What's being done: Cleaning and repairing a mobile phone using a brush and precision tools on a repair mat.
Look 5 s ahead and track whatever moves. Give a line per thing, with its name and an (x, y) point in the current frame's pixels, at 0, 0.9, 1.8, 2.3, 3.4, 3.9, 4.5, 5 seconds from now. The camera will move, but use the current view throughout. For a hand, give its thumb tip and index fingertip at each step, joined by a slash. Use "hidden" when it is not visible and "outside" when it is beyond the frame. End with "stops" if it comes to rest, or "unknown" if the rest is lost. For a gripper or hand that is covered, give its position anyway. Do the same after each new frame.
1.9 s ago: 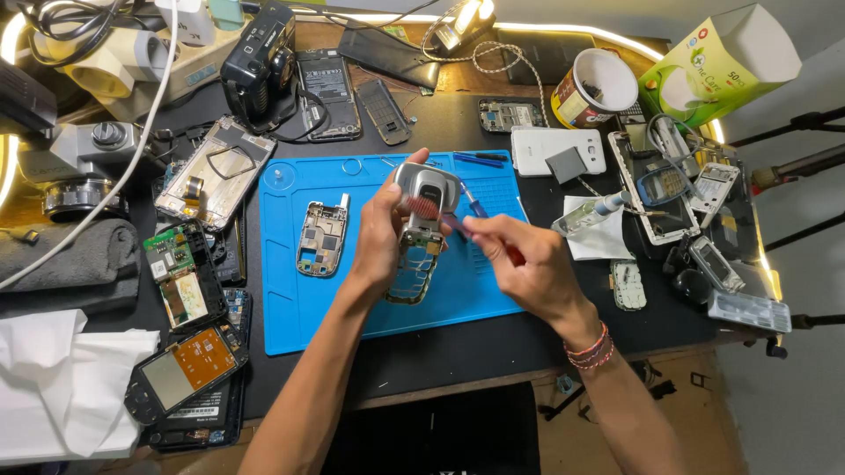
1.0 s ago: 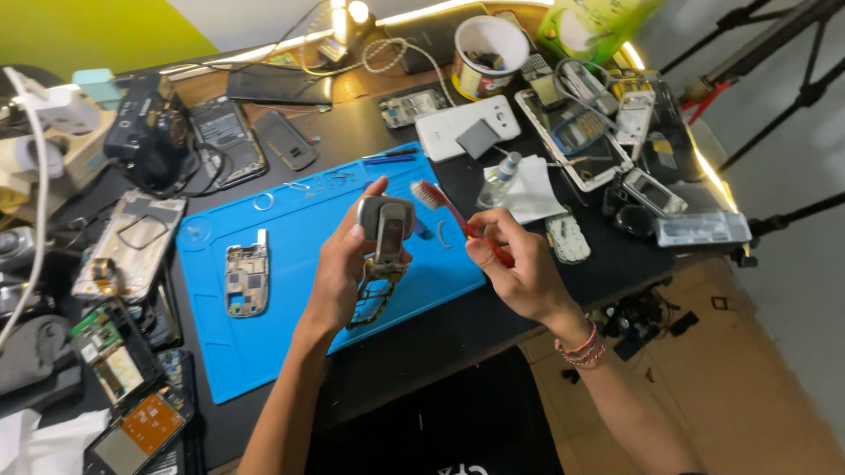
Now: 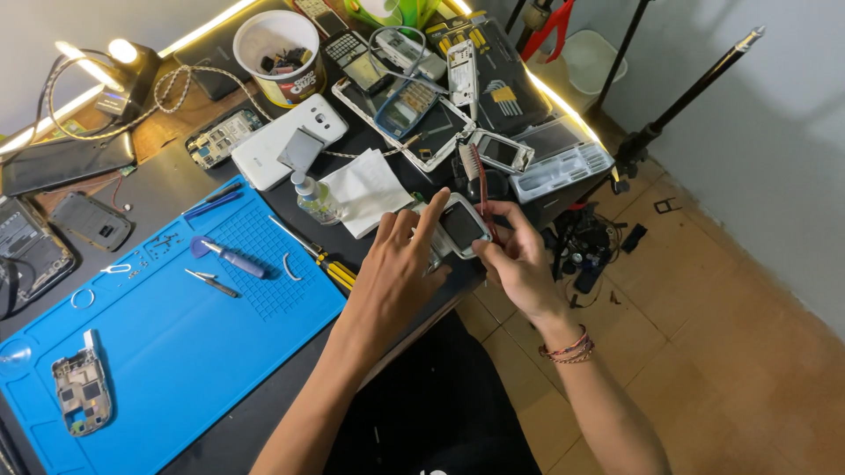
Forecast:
silver flip phone housing: (449, 231) (399, 222) (422, 246) (430, 269) (405, 232) stops
red toothbrush: (483, 195) (441, 219) (488, 213) (478, 223) (427, 250) (342, 275) (295, 247) (297, 241)
left hand: (441, 270)/(444, 188) (410, 244)/(380, 186) (421, 268)/(435, 210) (408, 293)/(454, 240) (378, 258)/(368, 232) (269, 265)/(239, 246) (200, 281)/(192, 261) (238, 289)/(233, 274)
right hand: (476, 240)/(474, 209) (422, 263)/(454, 195) (483, 250)/(498, 205) (473, 259)/(479, 232) (431, 273)/(427, 260) (340, 309)/(327, 291) (278, 282)/(271, 269) (263, 292)/(271, 291)

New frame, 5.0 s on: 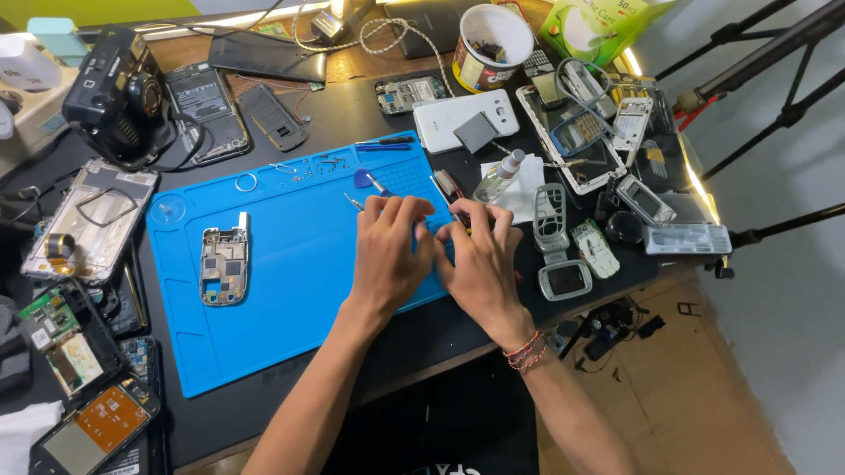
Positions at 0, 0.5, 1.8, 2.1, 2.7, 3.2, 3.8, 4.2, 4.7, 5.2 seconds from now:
red toothbrush: (459, 208) (477, 228) stops
phone circuit board with white antenna stub: (224, 265) (224, 265) (234, 262) (246, 283) (376, 288) (523, 273) (564, 255) (558, 251) stops
left hand: (419, 230)/(431, 215) (482, 251)/(503, 248) (248, 294)/(189, 272) (245, 323)/(182, 293) (371, 317)/(358, 265) (528, 288)/(541, 252) (577, 263)/(595, 243) (628, 264)/(629, 223) (759, 373)/(735, 281) (686, 221)/(678, 174)
right hand: (437, 241)/(446, 243) (560, 247)/(564, 251) (272, 316)/(253, 294) (269, 317)/(226, 263) (389, 313)/(365, 269) (535, 286)/(534, 247) (585, 282)/(598, 257) (588, 324)/(598, 283) (611, 419)/(579, 346) (727, 347)/(628, 261)

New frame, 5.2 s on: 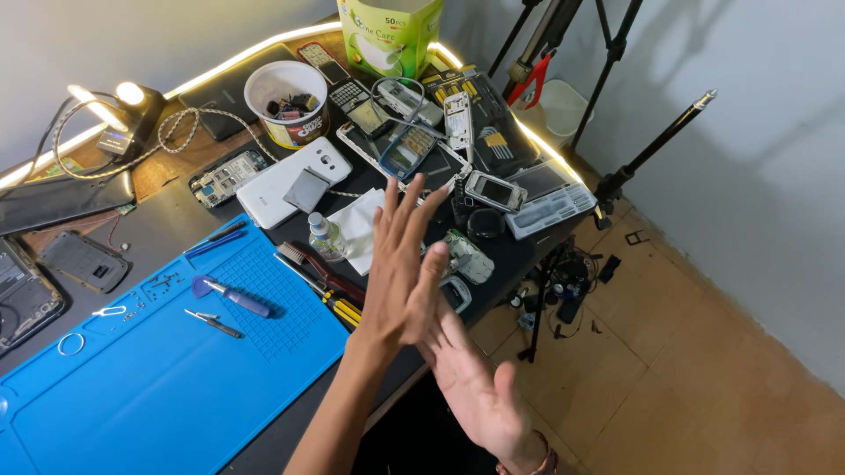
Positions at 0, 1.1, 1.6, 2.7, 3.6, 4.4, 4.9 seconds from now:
left hand: (444, 244)/(447, 188) (249, 444)/(266, 421) outside outside (277, 404)/(264, 370) (269, 358)/(273, 339) (258, 359)/(262, 335)
right hand: (510, 361)/(431, 289) (341, 429)/(288, 430) outside outside (275, 385)/(257, 391) (265, 351)/(256, 346) (248, 352)/(238, 345)

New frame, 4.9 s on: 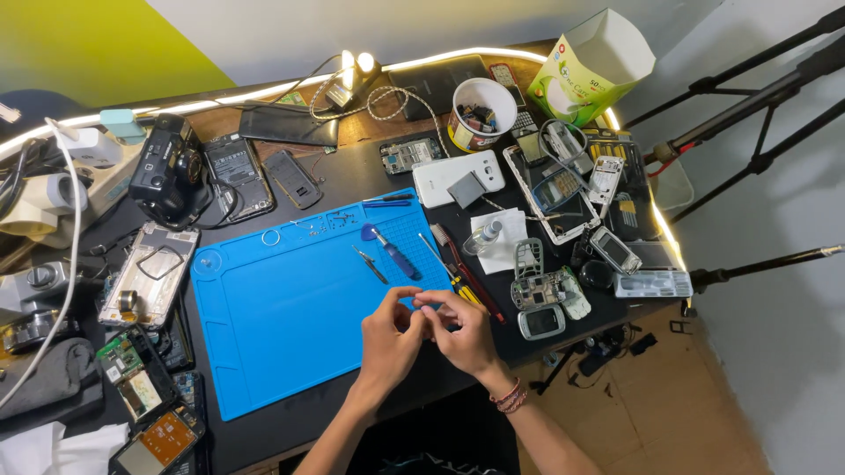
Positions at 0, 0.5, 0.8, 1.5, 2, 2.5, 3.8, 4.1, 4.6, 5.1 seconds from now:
smartphone board in black frame: (412, 156) (412, 156) (413, 156) (351, 280) (318, 330) (310, 320) (311, 312) (315, 307) (308, 317) (314, 311)
left hand: (418, 313)/(424, 297) (388, 186)/(377, 148) (400, 177)/(396, 151) (326, 299)/(321, 256) (288, 333)/(276, 304) (291, 328)/(270, 298) (272, 310)/(264, 306) (276, 302)/(268, 298) (263, 309)/(255, 300) (274, 311)/(265, 303)
right hand: (424, 308)/(417, 300) (396, 218)/(406, 178) (392, 222)/(410, 180) (368, 286)/(373, 256) (331, 355)/(334, 329) (319, 349)/(321, 306) (342, 318)/(338, 298) (346, 319)/(343, 296) (349, 316)/(347, 292) (347, 319)/(340, 298)

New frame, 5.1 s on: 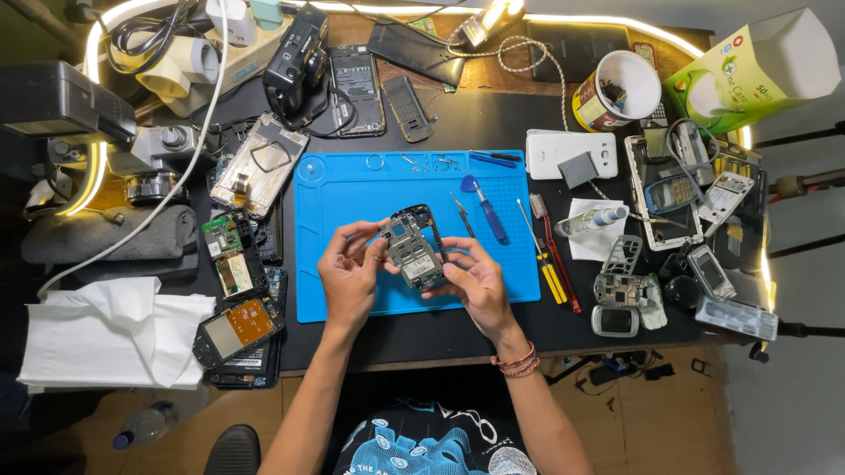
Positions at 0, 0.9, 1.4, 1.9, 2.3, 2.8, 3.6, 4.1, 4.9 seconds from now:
smartphone board in black frame: (416, 248) (419, 243) (501, 263) (634, 293) (645, 290) (658, 290) stops
left hand: (384, 237)/(376, 227) (420, 254)/(394, 221) (533, 275)/(514, 233) (673, 325)/(679, 283) (693, 323)/(698, 283) (645, 294)/(661, 294) (609, 273)/(620, 280) (748, 243)/(762, 229) (738, 225)/(754, 207)
right hand: (447, 264)/(441, 242) (447, 268)/(444, 241) (532, 294)/(543, 272) (689, 329)/(695, 315) (708, 330)/(718, 322) (704, 326)/(712, 317) (695, 265)/(696, 258) (755, 176)/(762, 170) (733, 170)/(762, 160)

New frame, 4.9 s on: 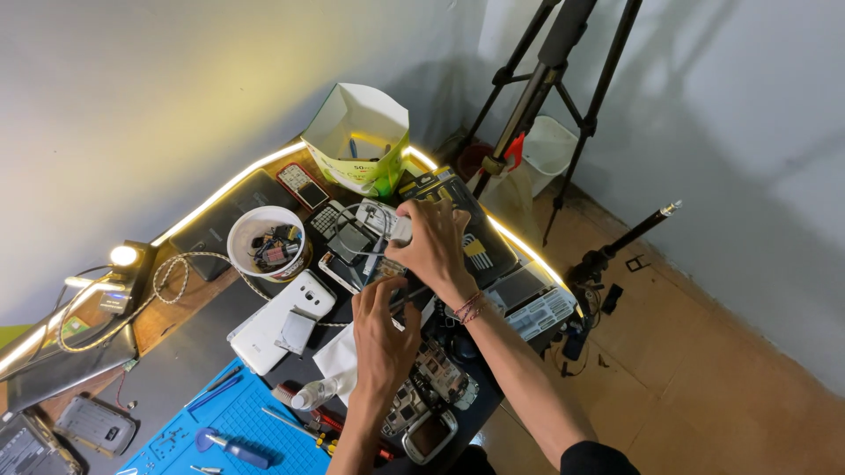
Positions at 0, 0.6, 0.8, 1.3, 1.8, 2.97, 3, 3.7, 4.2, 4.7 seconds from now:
white bar phone without covers: (387, 223) (419, 326) (401, 405) outside outside outside stops
left hand: (410, 306)/(405, 284) (385, 388)/(346, 345) outside/(322, 451) outside outside outside outside outside outside outside
right hand: (394, 239)/(404, 216) (434, 380)/(449, 332) (417, 474)/(427, 404) outside outside outside outside outside outside outside

